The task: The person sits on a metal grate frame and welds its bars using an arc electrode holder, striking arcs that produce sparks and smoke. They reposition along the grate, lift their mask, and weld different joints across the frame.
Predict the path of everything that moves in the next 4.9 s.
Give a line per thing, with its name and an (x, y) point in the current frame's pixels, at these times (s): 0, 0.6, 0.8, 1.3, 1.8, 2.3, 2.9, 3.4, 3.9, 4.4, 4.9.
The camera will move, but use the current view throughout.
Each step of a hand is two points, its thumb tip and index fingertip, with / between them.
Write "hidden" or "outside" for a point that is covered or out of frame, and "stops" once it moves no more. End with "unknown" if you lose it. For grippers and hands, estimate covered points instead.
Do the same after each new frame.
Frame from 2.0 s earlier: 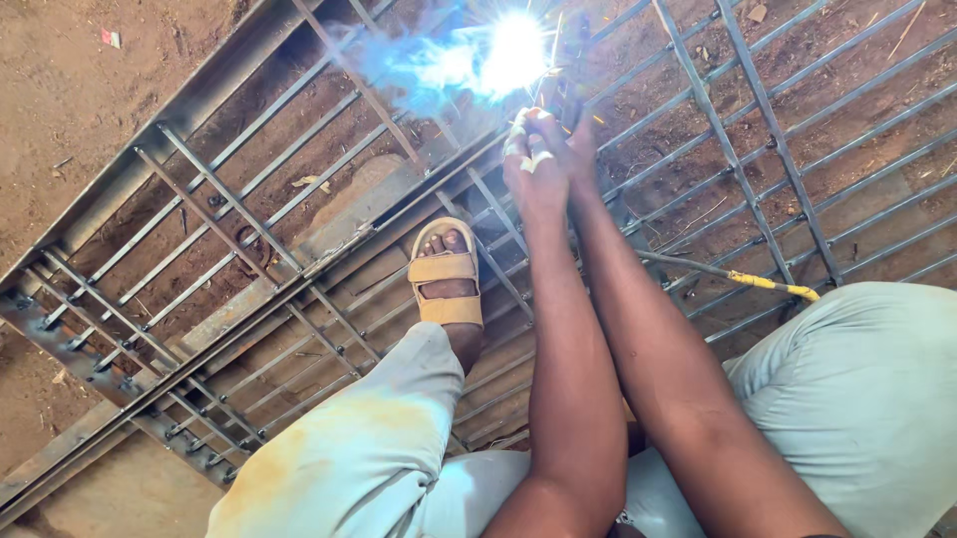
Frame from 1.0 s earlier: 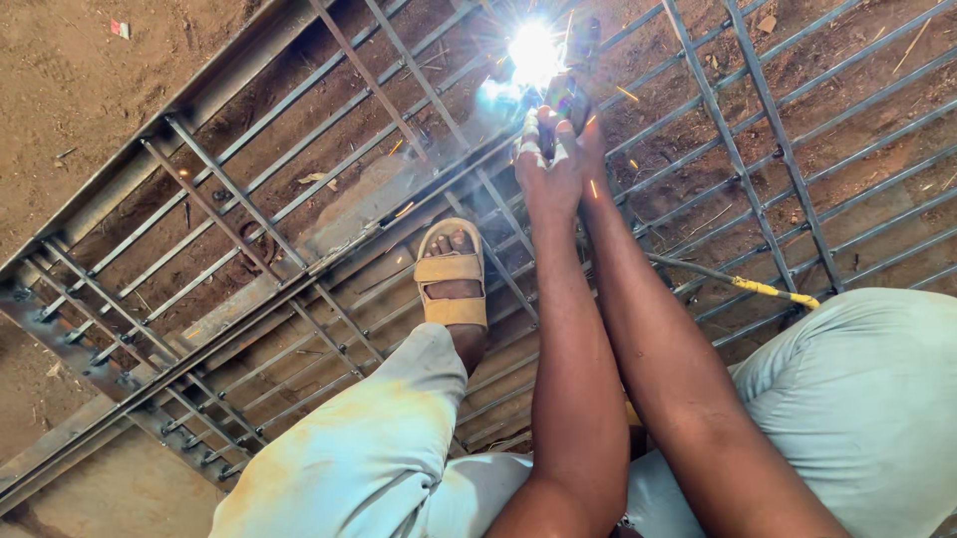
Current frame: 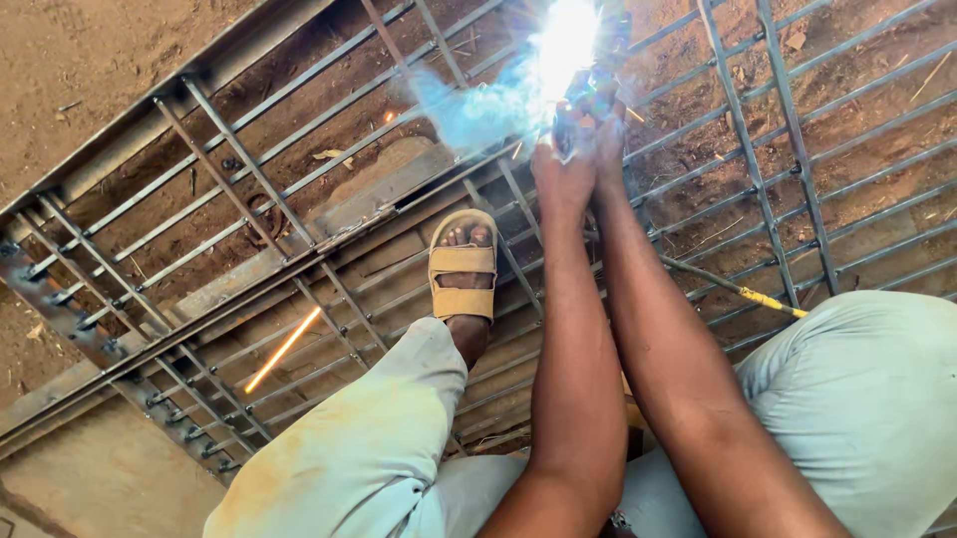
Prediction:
welding electrode holder with cable: (589, 90) (580, 90) (594, 91) (572, 121) (566, 119) (568, 109) (545, 75) (519, 77) (500, 102) stops
left hand: (585, 122)/(569, 121) (614, 159)/(554, 132) (624, 151)/(577, 129) (589, 162)/(545, 139) (580, 165)/(540, 137) (575, 161)/(545, 133) (547, 109)/(519, 83) (495, 138)/(470, 115) (494, 153)/(469, 138) stops
right hand: (572, 76)/(594, 49) (555, 109)/(582, 70) (556, 104)/(591, 70) (550, 109)/(577, 106) (538, 119)/(583, 92) (541, 102)/(578, 91) (554, 36)/(497, 75) (502, 46)/(508, 41) (515, 35)/(533, 45) (473, 37)/(488, 34) (468, 60)/(496, 59)

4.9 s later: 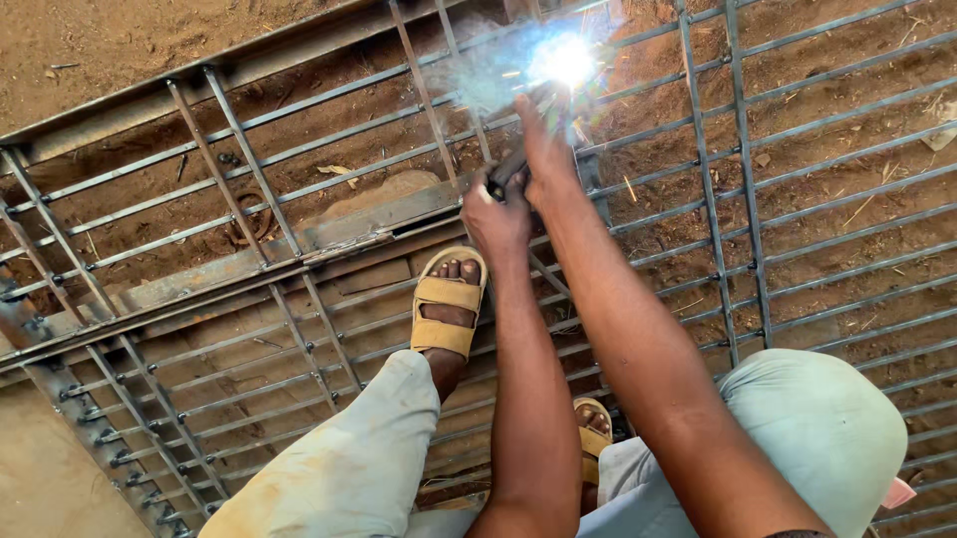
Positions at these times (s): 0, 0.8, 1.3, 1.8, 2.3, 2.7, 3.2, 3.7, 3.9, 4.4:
welding electrode holder with cable: (535, 131) (589, 125) (610, 133) (611, 140) (624, 117) (627, 92) (623, 95) (625, 88) (631, 89) (644, 89)
left hand: (515, 177)/(495, 162) (593, 183)/(562, 169) (622, 204)/(587, 183) (577, 222)/(569, 212) (596, 226)/(581, 210) (620, 243)/(607, 228) (604, 245)/(591, 232) stops
right hand: (518, 90)/(536, 96) (588, 68)/(576, 97) (623, 95)/(593, 122) (598, 119)/(600, 143) (611, 143)/(620, 138) (617, 126)/(644, 66) (618, 129)/(631, 93) (622, 125)/(631, 77) (622, 128)/(626, 88) (632, 128)/(641, 96)

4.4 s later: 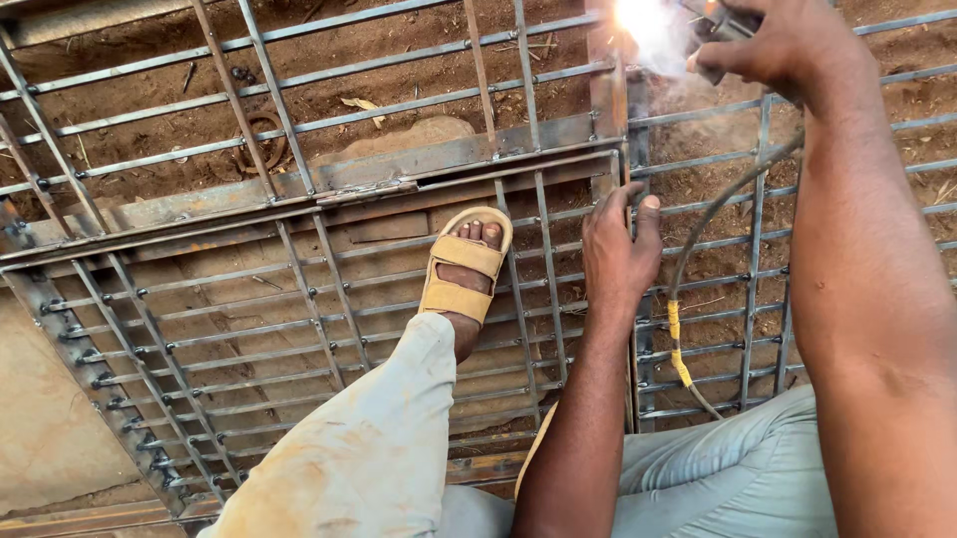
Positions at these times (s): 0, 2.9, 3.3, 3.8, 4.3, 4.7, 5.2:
welding electrode holder with cable: (727, 24) (847, 137) (857, 273) (931, 478) (893, 508) (864, 530) outside
left hand: (655, 201)/(639, 189) (752, 292)/(742, 278) (824, 369)/(800, 356) (824, 356)/(801, 353) (771, 403)/(779, 395) (780, 404)/(785, 400) (693, 302)/(689, 283)
right hand: (704, 70)/(720, 33) (836, 141)/(869, 139) (846, 282)/(902, 284) (824, 375)/(851, 386) (786, 451)/(802, 465) (796, 470)/(805, 480) (830, 485)/(814, 462)

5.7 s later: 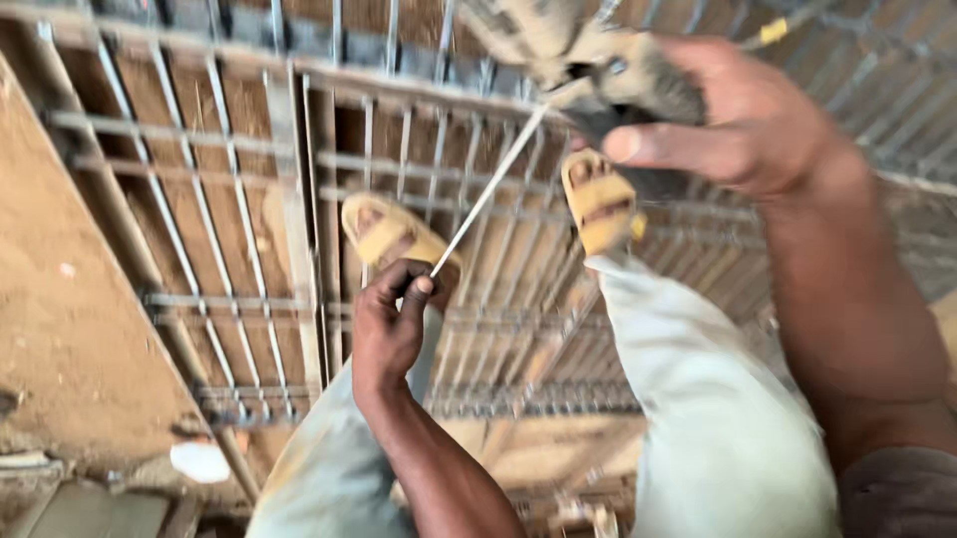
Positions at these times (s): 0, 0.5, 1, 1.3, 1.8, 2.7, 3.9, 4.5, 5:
welding electrode holder with cable: (606, 75) outside outside outside outside outside outside outside (294, 203)
long welding rod: (487, 191) (338, 517) outside outside outside outside outside (131, 422) (261, 74)
left hand: (428, 280)/(428, 286) outside/(344, 519) outside outside outside outside outside outside (208, 324)/(150, 261)
right hand: (615, 155)/(574, 88) outside/(279, 535) outside outside outside outside outside outside/(370, 511) (235, 224)/(288, 196)

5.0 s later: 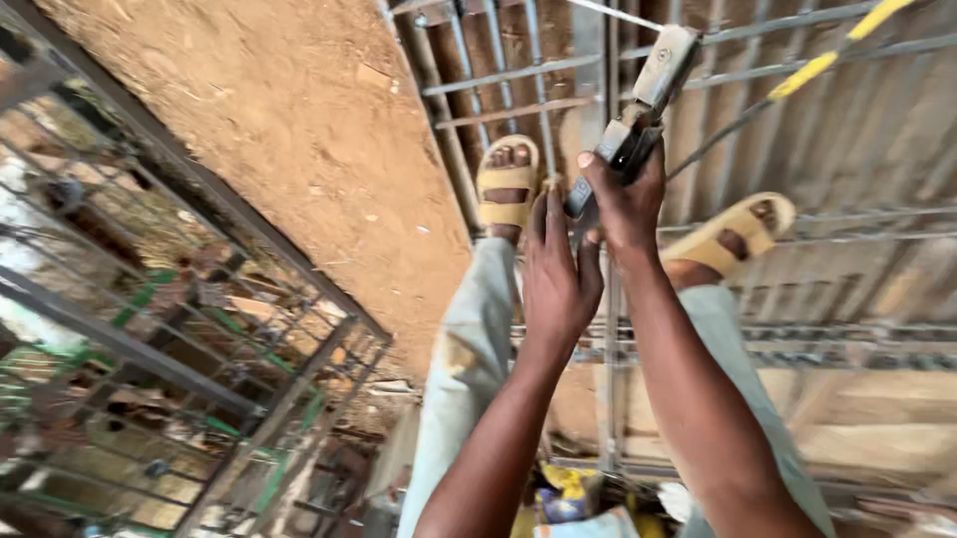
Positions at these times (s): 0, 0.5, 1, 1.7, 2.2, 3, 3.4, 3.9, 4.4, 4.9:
welding electrode holder with cable: (634, 127) (614, 113) (607, 106) (624, 109) (620, 103) (619, 100) (620, 96) (625, 89) stops
left hand: (592, 237)/(549, 189) (625, 220)/(579, 172) (621, 221)/(558, 178) (623, 228)/(569, 179) (620, 224)/(563, 178) (617, 221)/(564, 176) (618, 221)/(566, 174) (630, 225)/(573, 172) stops
right hand: (589, 157)/(624, 125) (577, 135)/(600, 114) (572, 128)/(599, 107) (588, 127)/(616, 110) (581, 122)/(611, 97) (581, 119)/(610, 96) (585, 113)/(610, 93) (590, 106)/(614, 85) stops

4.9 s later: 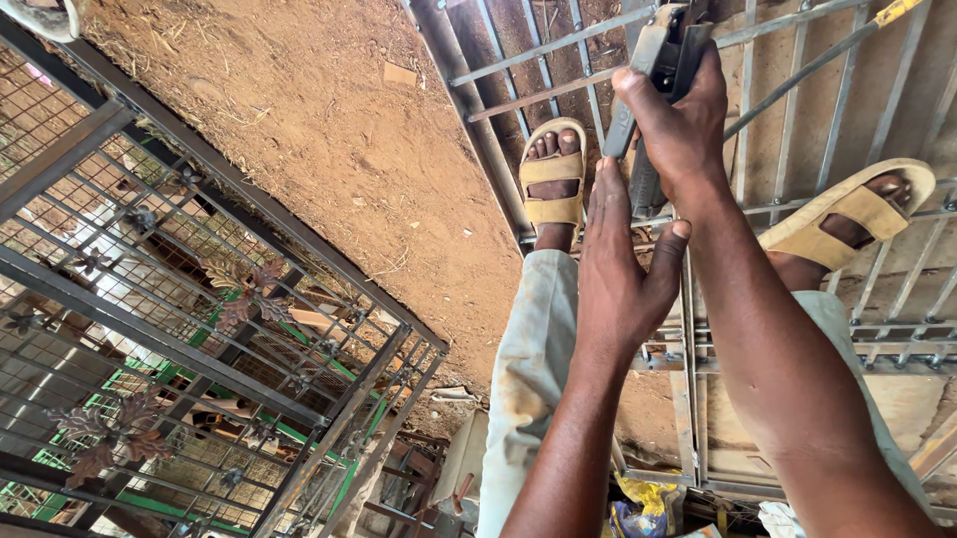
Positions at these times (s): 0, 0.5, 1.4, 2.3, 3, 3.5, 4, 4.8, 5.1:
welding electrode holder with cable: (670, 48) (668, 47) (679, 41) (694, 30) (662, 12) (629, 4) outside (682, 20) (682, 23)
left hand: (689, 223)/(602, 162) (685, 224)/(603, 162) (695, 222)/(612, 156) (706, 222)/(625, 156) (699, 225)/(626, 163) (673, 217)/(603, 157) (640, 200)/(575, 148) (630, 196)/(566, 145) (628, 194)/(565, 145)
right hand: (623, 75)/(654, 43) (626, 69)/(654, 41) (635, 60)/(664, 28) (660, 20)/(685, 4) (612, 41)/outside (590, 37)/outside outside outside outside

